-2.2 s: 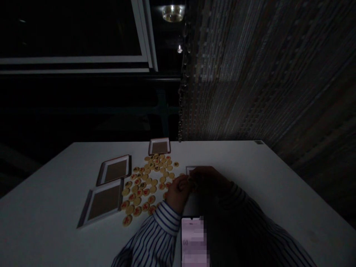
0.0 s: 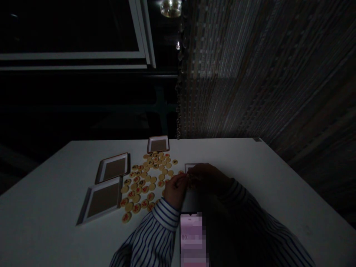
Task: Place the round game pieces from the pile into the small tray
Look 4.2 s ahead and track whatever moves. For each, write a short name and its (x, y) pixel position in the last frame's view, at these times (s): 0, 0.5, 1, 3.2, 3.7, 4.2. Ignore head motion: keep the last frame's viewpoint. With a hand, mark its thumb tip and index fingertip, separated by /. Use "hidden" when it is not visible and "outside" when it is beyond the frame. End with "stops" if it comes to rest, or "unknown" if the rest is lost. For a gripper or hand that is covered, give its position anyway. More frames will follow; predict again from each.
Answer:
right hand: (192, 183)/(189, 178) (199, 177)/(196, 172) (210, 176)/(206, 171) (211, 181)/(210, 180) (210, 180)/(209, 179) (213, 170)/(212, 171)

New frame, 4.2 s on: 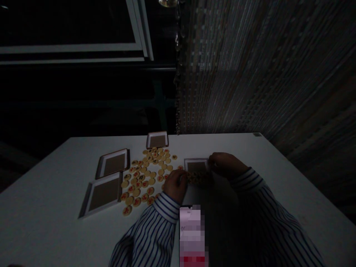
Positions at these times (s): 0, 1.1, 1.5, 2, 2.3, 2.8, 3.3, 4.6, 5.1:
round wooden game piece: hidden hidden hidden hidden hidden (140, 164) (139, 165) (145, 167) (163, 172)
left hand: (184, 176)/(187, 173) (147, 166)/(148, 163) (138, 169)/(137, 164) (139, 170)/(138, 166) (140, 170)/(139, 167) (140, 170)/(138, 167) (138, 166)/(136, 162) (147, 169)/(144, 165) (164, 175)/(162, 169)
right hand: (212, 164)/(211, 165) (183, 164)/(183, 164) (158, 165)/(158, 164) (151, 167)/(150, 165) (151, 169)/(150, 166) (152, 170)/(149, 167) (152, 169)/(150, 166) (173, 162)/(170, 158) (191, 161)/(188, 156)

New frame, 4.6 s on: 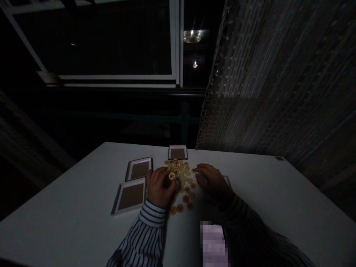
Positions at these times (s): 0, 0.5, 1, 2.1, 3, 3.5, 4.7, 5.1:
round wooden game piece: (172, 176) (188, 183) (200, 184) hidden hidden hidden (209, 190) (209, 188)
left hand: (173, 178)/(171, 174) (190, 186)/(188, 180) (201, 187)/(200, 181) (208, 198)/(209, 191) (207, 193)/(209, 191) (208, 196)/(209, 189) (207, 192)/(207, 188) (205, 189)/(204, 184)
right hand: (198, 175)/(194, 171) (215, 176)/(212, 171) (223, 181)/(219, 178) unknown

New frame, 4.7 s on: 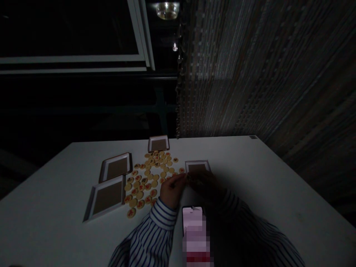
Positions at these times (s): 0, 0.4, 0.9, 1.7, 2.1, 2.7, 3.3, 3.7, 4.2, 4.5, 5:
round wooden game piece: (188, 177) (188, 174) (194, 161) (212, 165) hidden hidden hidden hidden hidden hidden hidden
left hand: (186, 178)/(186, 175) (183, 176)/(183, 172) (188, 182)/(189, 177) (188, 187)/(190, 182) stops
right hand: (191, 181)/(187, 176) (188, 177)/(188, 174) (195, 166)/(193, 158) (210, 168)/(208, 165) (208, 169)/(208, 168) (207, 170)/(206, 167) (209, 171)/(207, 170) stops

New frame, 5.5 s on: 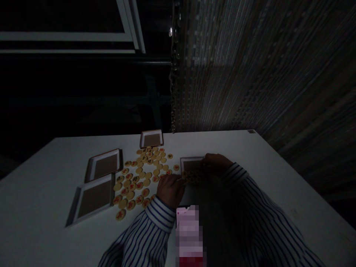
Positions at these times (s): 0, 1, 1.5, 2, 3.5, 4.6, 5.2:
left hand: (183, 186)/(185, 181) (183, 185)/(185, 180) (180, 183)/(183, 179) (176, 180)/(179, 176) (178, 183)/(181, 179) (171, 157)/(171, 159) (171, 156)/(171, 158)
right hand: (205, 167)/(203, 167) (208, 160)/(204, 158) (207, 160)/(203, 158) (204, 161)/(200, 159) (200, 162)/(194, 156) (197, 152)/(193, 148) (196, 154)/(192, 149)

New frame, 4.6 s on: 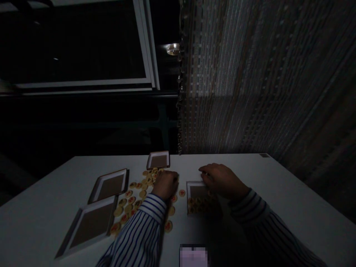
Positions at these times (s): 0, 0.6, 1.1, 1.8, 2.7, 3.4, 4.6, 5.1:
round wooden game piece: hidden hidden (181, 172) (192, 178) (196, 179) (195, 177) (196, 177) (198, 179)
left hand: (177, 180)/(177, 182) (177, 179)/(177, 181) (182, 175)/(184, 167) (193, 181)/(192, 175) (194, 180)/(194, 174) (192, 175)/(192, 170) (192, 174)/(192, 170) (190, 178)/(193, 173)
right hand: (203, 174)/(199, 170) (203, 177)/(199, 172) (202, 177)/(199, 171) (198, 177)/(196, 177) (199, 177)/(196, 176) (199, 179)/(196, 175) (197, 182)/(192, 174) (200, 184)/(196, 177)

